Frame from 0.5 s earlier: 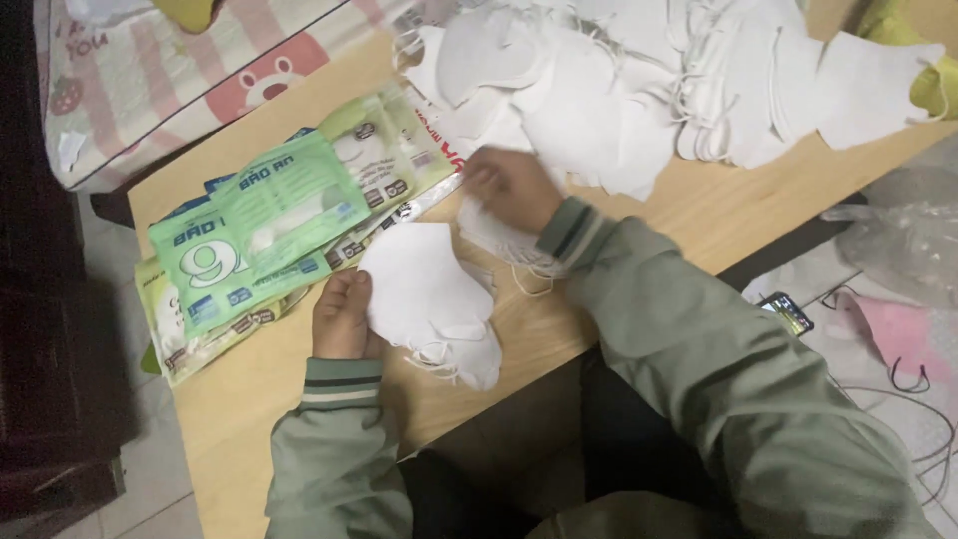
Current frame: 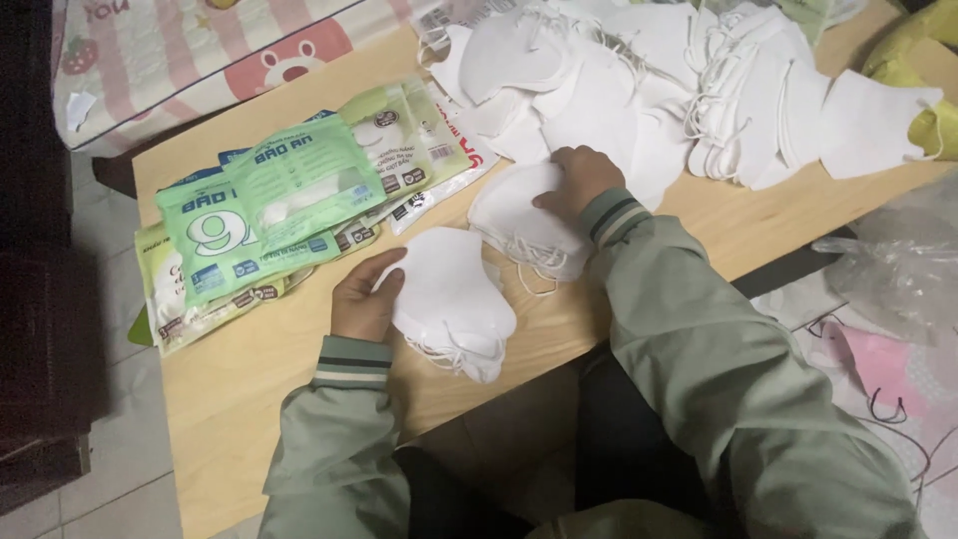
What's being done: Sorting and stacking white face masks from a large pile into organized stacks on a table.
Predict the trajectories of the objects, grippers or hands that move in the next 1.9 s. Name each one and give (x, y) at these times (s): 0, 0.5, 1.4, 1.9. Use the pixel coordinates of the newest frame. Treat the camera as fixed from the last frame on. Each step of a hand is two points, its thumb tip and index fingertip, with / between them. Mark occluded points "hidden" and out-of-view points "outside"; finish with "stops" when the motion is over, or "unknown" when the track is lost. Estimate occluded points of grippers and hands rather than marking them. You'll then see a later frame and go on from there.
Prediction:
white face mask: (521, 208) (516, 171) (449, 284) (446, 287)
right hand: (541, 198)/(556, 159) (548, 137)/(551, 127) (510, 186)/(530, 145) (509, 138)/(510, 129)

